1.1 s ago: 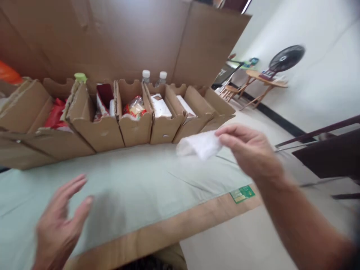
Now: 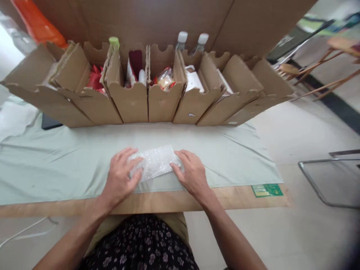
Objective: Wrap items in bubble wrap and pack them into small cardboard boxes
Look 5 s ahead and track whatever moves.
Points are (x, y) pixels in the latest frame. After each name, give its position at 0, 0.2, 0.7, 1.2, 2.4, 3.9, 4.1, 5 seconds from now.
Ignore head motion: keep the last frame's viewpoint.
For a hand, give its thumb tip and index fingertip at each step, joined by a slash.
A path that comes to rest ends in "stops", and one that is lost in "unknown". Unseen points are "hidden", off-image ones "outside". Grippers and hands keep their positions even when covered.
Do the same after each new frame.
bubble wrap sheet: hidden hidden hidden hidden (152, 165) (111, 168) stops
left hand: (138, 167)/(142, 160) (147, 175)/(151, 173) (146, 175)/(152, 172) (147, 177)/(155, 174) (131, 183)/(123, 135) (161, 182)/(169, 169) (161, 183)/(168, 169) (138, 197)/(152, 171)
right hand: (172, 163)/(172, 155) (173, 160)/(171, 155) (245, 87)/(239, 93) unknown

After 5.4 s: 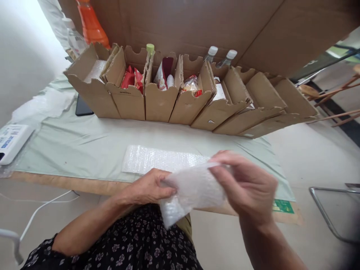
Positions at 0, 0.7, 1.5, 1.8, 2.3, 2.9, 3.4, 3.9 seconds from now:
bubble wrap sheet: (191, 191) (179, 163) (179, 163) (179, 163) (179, 163) hidden hidden hidden
white wrapping sheet: hidden hidden hidden (178, 151) (186, 177) (167, 165) (175, 162) (175, 162)
bubble wrap sheet: (170, 81) (170, 81) (170, 81) (170, 81) (170, 81) (170, 81) (170, 81) (174, 57)
left hand: (173, 189)/(175, 189) (172, 175)/(179, 160) (175, 174)/(176, 152) (166, 164)/(173, 158) (161, 193)/(168, 173) (144, 162)/(146, 147) (174, 181)/(177, 164) (174, 181)/(177, 162)
right hand: (211, 165)/(210, 166) (228, 106)/(222, 102) unknown

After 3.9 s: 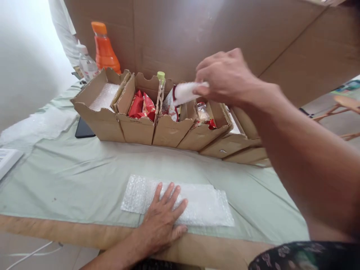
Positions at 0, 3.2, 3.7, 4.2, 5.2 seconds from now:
bubble wrap sheet: (188, 92) (192, 209) stops
white wrapping sheet: hidden hidden (187, 154) (182, 217) (176, 201)
left hand: (185, 228)/(187, 201) (182, 236)/(183, 205) (168, 231)/(170, 193) (166, 236)/(164, 209) (153, 198)/(162, 187)

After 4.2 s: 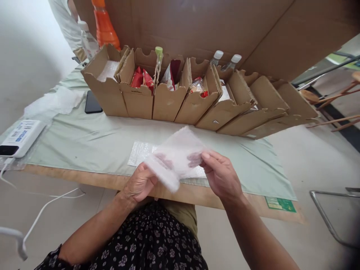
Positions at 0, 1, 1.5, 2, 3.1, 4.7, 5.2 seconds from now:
bubble wrap sheet: (109, 70) (109, 70) (122, 65) outside (179, 157) (72, 92) hidden
left hand: (163, 166)/(163, 155) (154, 146)/(162, 140) (122, 71)/(119, 72) (85, 11)/(93, 13) (167, 163)/(164, 153) (85, 108)/(81, 104) (165, 159)/(165, 150)
right hand: (199, 153)/(191, 161) (170, 161)/(168, 149) (171, 162)/(169, 150) (169, 162)/(168, 150) (177, 174)/(175, 167) (194, 169)/(196, 165) (283, 139)/(286, 127)

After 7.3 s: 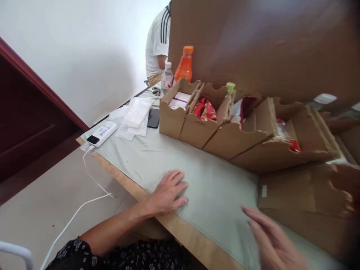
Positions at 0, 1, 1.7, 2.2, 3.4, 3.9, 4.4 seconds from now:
bubble wrap sheet: (137, 113) (131, 110) (210, 195) (186, 190) (145, 163) stops
left hand: (186, 199)/(187, 185) (184, 197)/(186, 188) (164, 167)/(170, 165) (154, 169)/(155, 163) (129, 151)/(121, 140) (125, 135)/(123, 130) (122, 134)/(118, 136)

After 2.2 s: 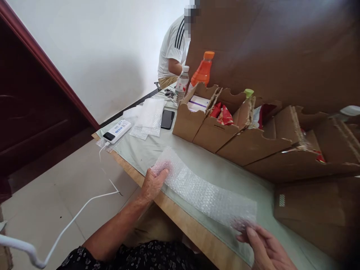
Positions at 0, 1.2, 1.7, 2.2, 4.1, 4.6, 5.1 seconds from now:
bubble wrap sheet: hidden hidden hidden (143, 136) hidden hidden (178, 141)
bubble wrap sheet: (204, 194) (159, 163) stops
left hand: (173, 170)/(172, 164) (144, 150)/(136, 139) (139, 134)/(137, 129) (138, 133)/(134, 135) unknown

